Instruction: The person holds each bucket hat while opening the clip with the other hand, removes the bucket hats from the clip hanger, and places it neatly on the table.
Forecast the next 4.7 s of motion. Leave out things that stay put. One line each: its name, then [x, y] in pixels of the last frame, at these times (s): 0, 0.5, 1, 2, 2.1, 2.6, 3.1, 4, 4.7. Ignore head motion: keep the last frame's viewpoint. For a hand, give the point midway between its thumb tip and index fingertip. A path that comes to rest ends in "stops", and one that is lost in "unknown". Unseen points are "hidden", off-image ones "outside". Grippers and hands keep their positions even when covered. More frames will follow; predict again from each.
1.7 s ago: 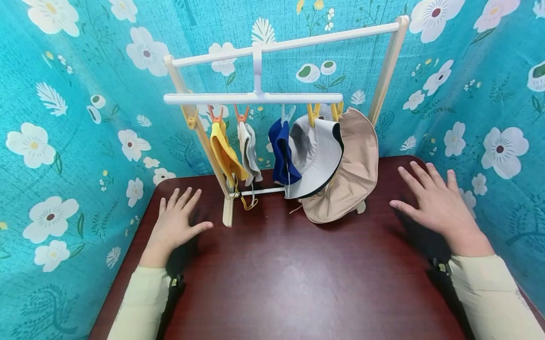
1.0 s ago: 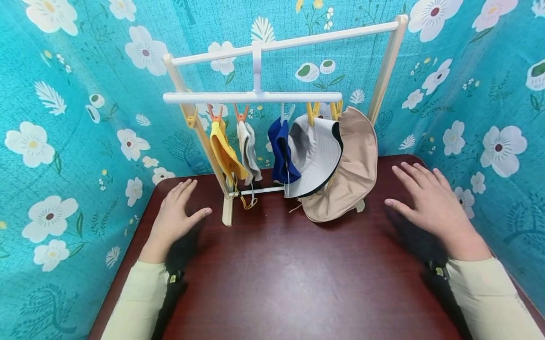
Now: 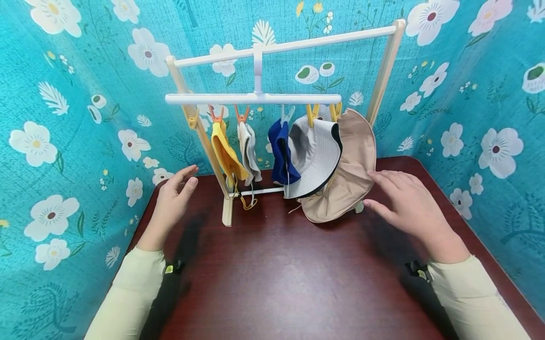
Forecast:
left hand: [200, 172] [201, 163] [200, 146] [212, 120] [214, 118] [218, 108] [226, 108] [227, 108] [230, 111]
right hand: [373, 189] [352, 193] [341, 197] [311, 200] [308, 200] [296, 199] [277, 198] [240, 177] [245, 162]

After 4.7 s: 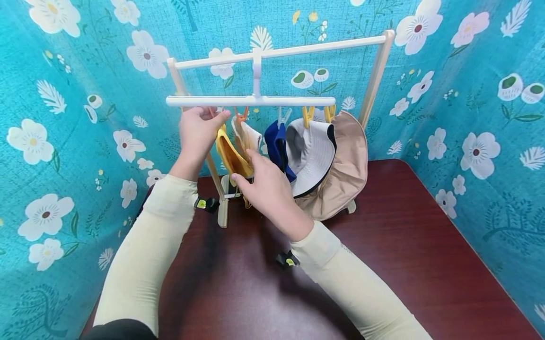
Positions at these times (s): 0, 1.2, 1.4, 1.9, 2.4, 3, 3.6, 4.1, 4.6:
right hand: [243, 161] [242, 166] [241, 165] [244, 170] [245, 170] [247, 173] [248, 177] [252, 179] [255, 181]

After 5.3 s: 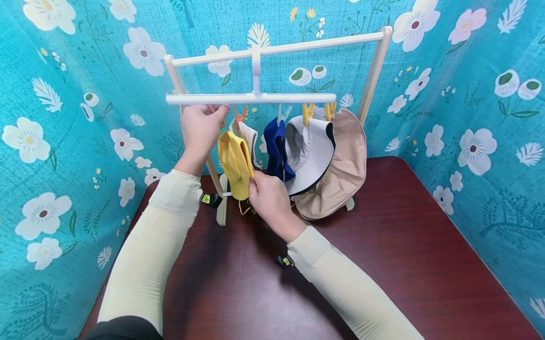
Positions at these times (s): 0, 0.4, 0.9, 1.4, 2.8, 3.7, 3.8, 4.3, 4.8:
yellow bucket hat: [236, 163] [237, 164] [239, 166] [241, 169] [245, 171] [242, 178] [240, 181] [237, 190] [236, 199]
left hand: [229, 113] [227, 113] [228, 111] [225, 113] [205, 152] [209, 181] [208, 182] [207, 189] [202, 189]
right hand: [256, 181] [258, 183] [263, 186] [266, 186] [273, 189] [274, 194] [274, 195] [272, 201] [268, 203]

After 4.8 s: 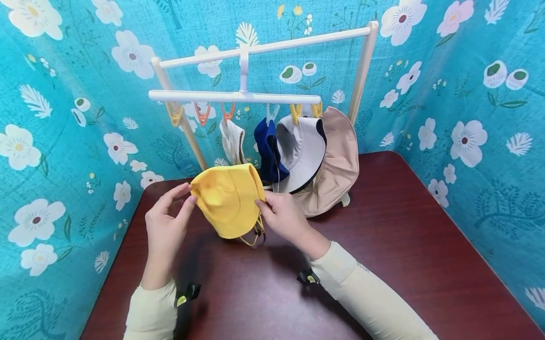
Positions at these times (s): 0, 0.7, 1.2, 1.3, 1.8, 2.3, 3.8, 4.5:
yellow bucket hat: [228, 199] [231, 213] [237, 219] [238, 221] [240, 227] [235, 234] [228, 225] [228, 225]
right hand: [260, 202] [260, 213] [263, 216] [264, 217] [266, 220] [261, 221] [254, 203] [256, 196]

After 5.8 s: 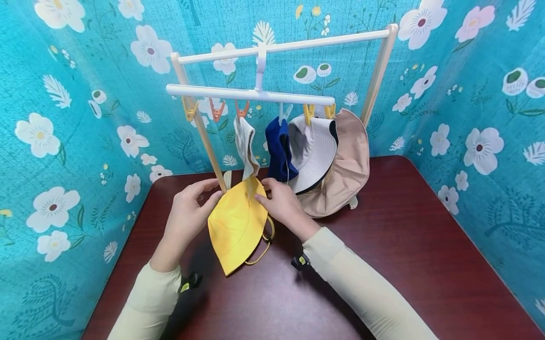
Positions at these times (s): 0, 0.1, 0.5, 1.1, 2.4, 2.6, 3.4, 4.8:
left hand: [224, 188] [225, 186] [228, 166] [233, 135] [244, 103] [247, 101] [255, 106] [255, 108]
right hand: [262, 189] [262, 188] [263, 186] [263, 182] [262, 178] [263, 177] [261, 174] [262, 168]

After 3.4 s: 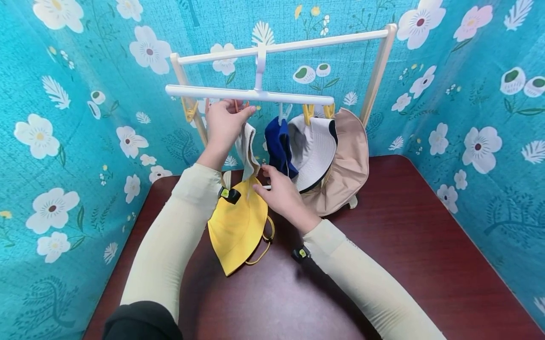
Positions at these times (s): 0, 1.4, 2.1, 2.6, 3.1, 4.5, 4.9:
off-white bucket hat: [247, 150] [250, 150] [253, 153] [254, 155] [255, 157] [264, 160] [266, 161]
right hand: [261, 174] [262, 168] [267, 172] [269, 176] [271, 178] [283, 183] [285, 182]

